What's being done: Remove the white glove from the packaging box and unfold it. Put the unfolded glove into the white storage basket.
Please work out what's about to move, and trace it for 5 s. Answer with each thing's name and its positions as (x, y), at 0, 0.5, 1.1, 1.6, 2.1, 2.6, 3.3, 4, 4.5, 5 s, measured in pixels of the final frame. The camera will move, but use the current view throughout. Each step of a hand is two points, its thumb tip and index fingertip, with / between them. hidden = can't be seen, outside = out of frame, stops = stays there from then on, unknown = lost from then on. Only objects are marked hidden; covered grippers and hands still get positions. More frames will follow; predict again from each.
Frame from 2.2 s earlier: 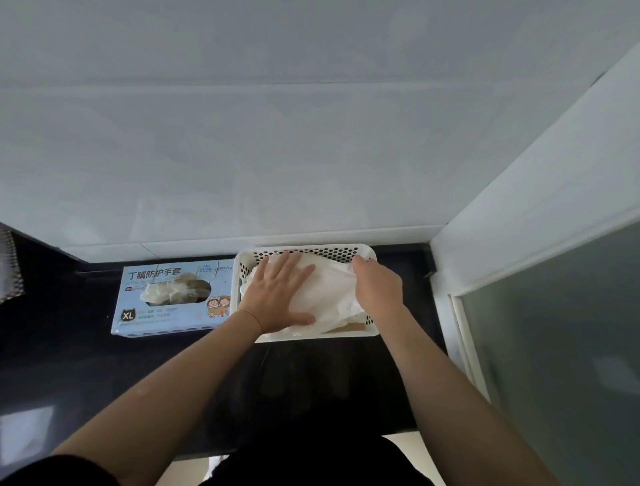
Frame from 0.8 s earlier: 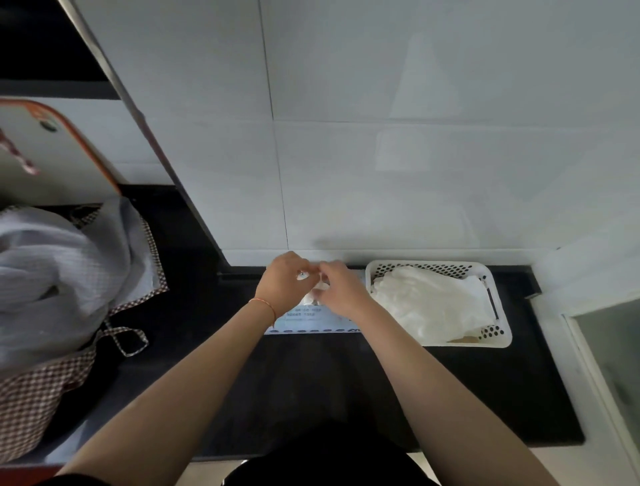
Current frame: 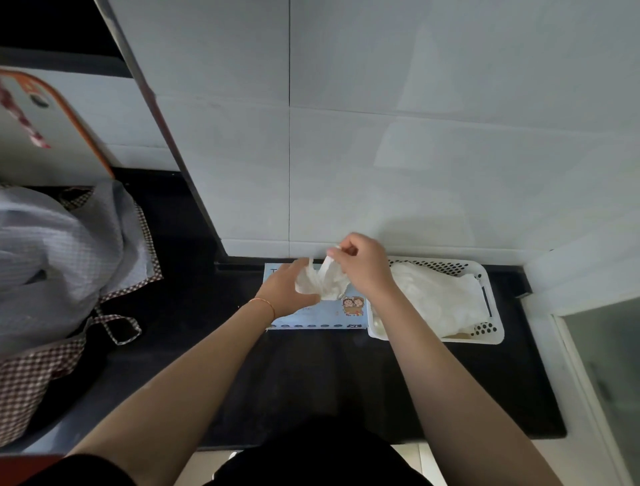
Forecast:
white disposable glove: (326, 278) (338, 263) (347, 292) (409, 289) (483, 300) (505, 306) (507, 308) (473, 310) stops
white disposable glove: hidden hidden hidden hidden hidden hidden hidden (368, 312) (345, 286) (374, 262)
left hand: (320, 294)/(309, 258) (301, 295)/(305, 298) (346, 246)/(348, 247) (368, 271)/(352, 278) (408, 253)/(395, 264) (447, 305)/(441, 277) (443, 328)/(437, 271) (350, 303)/(337, 300) (321, 247)/(323, 253) (328, 247)/(333, 219)
right hand: (330, 250)/(340, 258) (359, 214)/(353, 217) (372, 209)/(358, 210) (403, 228)/(406, 234) (474, 249)/(472, 248) (483, 288)/(472, 284) (482, 296)/(471, 285) (410, 275)/(407, 274) (345, 259)/(346, 257) (382, 238)/(374, 241)

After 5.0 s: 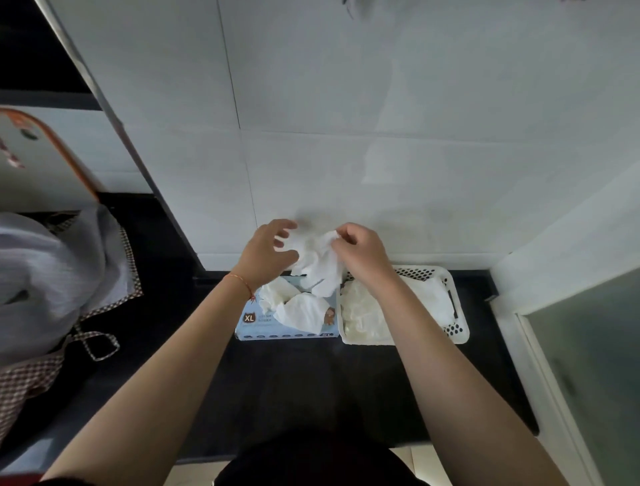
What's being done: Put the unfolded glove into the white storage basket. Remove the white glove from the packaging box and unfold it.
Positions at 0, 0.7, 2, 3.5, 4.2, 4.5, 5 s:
white disposable glove: (316, 260) (387, 262) (413, 304) (391, 319) (391, 319) (391, 319) hidden
white disposable glove: (302, 312) (302, 312) (302, 312) (316, 282) (351, 268) (359, 267) (399, 299)
left hand: (292, 255)/(297, 229) (357, 261)/(357, 267) (407, 326)/(395, 277) (286, 251)/(291, 259) (331, 261)/(321, 269) (340, 252)/(334, 259) (378, 277)/(372, 261)
right hand: (339, 244)/(333, 247) (411, 232)/(412, 248) (446, 290)/(442, 279) (333, 268)/(330, 259) (376, 223)/(380, 235) (399, 234)/(403, 246) (447, 292)/(438, 287)

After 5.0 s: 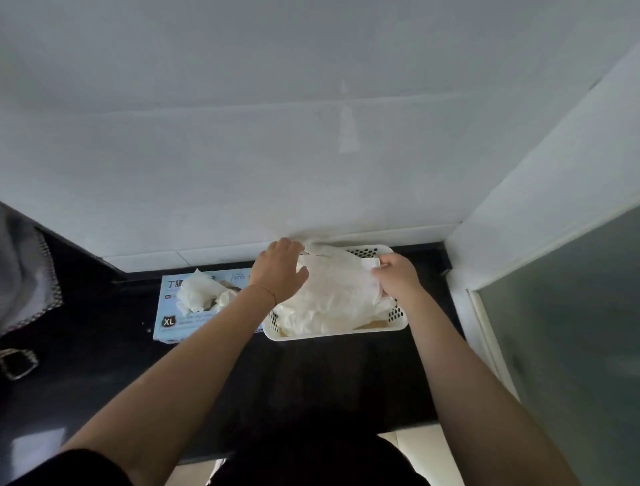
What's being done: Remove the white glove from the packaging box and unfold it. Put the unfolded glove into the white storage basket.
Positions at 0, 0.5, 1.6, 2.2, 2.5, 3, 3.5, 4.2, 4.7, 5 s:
white disposable glove: (333, 286) (341, 287) (351, 292) (337, 294) (337, 294) (323, 300) stops
white disposable glove: (200, 291) (200, 291) (200, 291) (200, 291) (200, 291) (214, 291) (194, 296) (185, 270) (242, 282) (279, 277)
left hand: (305, 264)/(301, 247) (324, 304)/(310, 292) (344, 309)/(330, 273) (329, 325)/(326, 266) (334, 320)/(323, 262) (205, 290)/(192, 271) (190, 262)/(192, 267) (177, 250)/(182, 254) (227, 276)/(235, 276) (250, 267)/(250, 282)
right hand: (382, 273)/(375, 269) (379, 274)/(379, 260) (397, 275)/(388, 263) (353, 317)/(352, 273) (361, 309)/(356, 273) (258, 285)/(256, 292) (211, 278)/(203, 245) (192, 278)/(197, 232) (239, 248)/(253, 241) (280, 242)/(299, 256)

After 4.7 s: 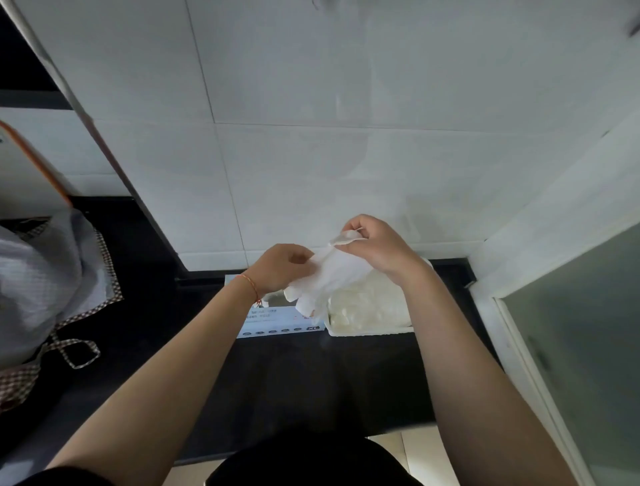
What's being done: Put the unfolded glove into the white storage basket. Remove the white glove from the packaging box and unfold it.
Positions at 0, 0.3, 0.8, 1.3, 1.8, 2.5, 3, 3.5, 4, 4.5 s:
white disposable glove: (326, 273) (364, 269) (385, 286) (404, 291) (402, 293) (383, 293) stops
white disposable glove: hidden hidden (254, 292) (254, 292) (254, 292) (257, 292) (259, 292) (285, 258) (290, 263) (339, 272)
left hand: (312, 267)/(318, 268) (336, 260)/(332, 273) (364, 253)/(361, 250) (398, 309)/(381, 271) (385, 323)/(377, 275) (315, 296)/(297, 256) (262, 318)/(248, 266) (272, 303)/(261, 260) (283, 250)/(284, 252) (322, 243)/(318, 263)
right hand: (333, 241)/(342, 237) (369, 238)/(379, 251) (414, 263)/(414, 266) (423, 279)/(422, 276) (427, 286)/(422, 273) (329, 274)/(332, 283) (266, 286)/(270, 286) (291, 244)/(294, 242) (296, 265)/(301, 236) (356, 231)/(382, 249)

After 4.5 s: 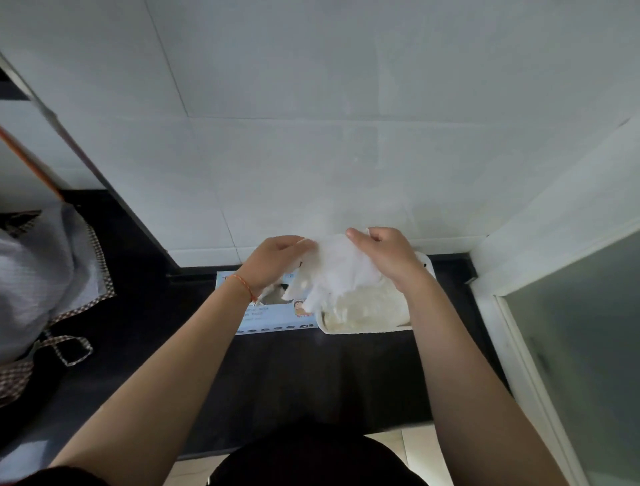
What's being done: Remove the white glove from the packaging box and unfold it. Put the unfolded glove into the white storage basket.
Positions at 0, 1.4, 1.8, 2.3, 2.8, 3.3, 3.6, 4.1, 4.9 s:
white disposable glove: (333, 270) (361, 260) (374, 285) (392, 291) (383, 293) stops
white disposable glove: hidden hidden hidden hidden hidden hidden (249, 295) (248, 293) (258, 283)
left hand: (311, 243)/(307, 264) (338, 263)/(330, 268) (357, 259)/(353, 249) (387, 306)/(374, 271) (381, 321)/(367, 273) (320, 282)/(308, 260) (249, 321)/(239, 264) stops
right hand: (348, 230)/(375, 249) (382, 233)/(384, 232) (415, 272)/(414, 269) (420, 279)/(416, 276) (413, 290)/(408, 281) (342, 267)/(338, 274) (258, 291)/(247, 284) (242, 300)/(245, 298) (266, 261)/(272, 264)

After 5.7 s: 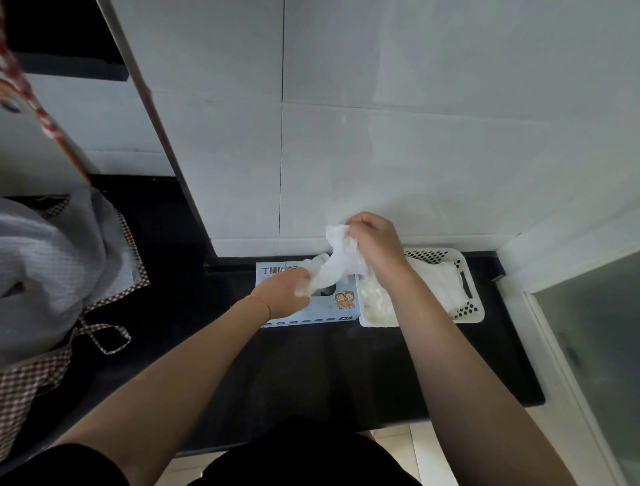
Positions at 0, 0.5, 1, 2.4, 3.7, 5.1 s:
white disposable glove: (341, 257) (348, 255) (378, 252) (436, 288) (432, 283) (432, 283)
white disposable glove: (309, 273) (299, 291) (299, 291) (299, 291) (305, 285) (314, 285)
left hand: (306, 292)/(311, 277) (335, 251)/(328, 253) (356, 255)/(344, 264) (418, 295)/(410, 265) (300, 252)/(294, 261) (319, 244)/(325, 244)
right hand: (356, 231)/(347, 232) (362, 227)/(351, 217) (410, 214)/(406, 222) (462, 279)/(446, 273) (357, 252)/(349, 256) (330, 264)/(332, 260)

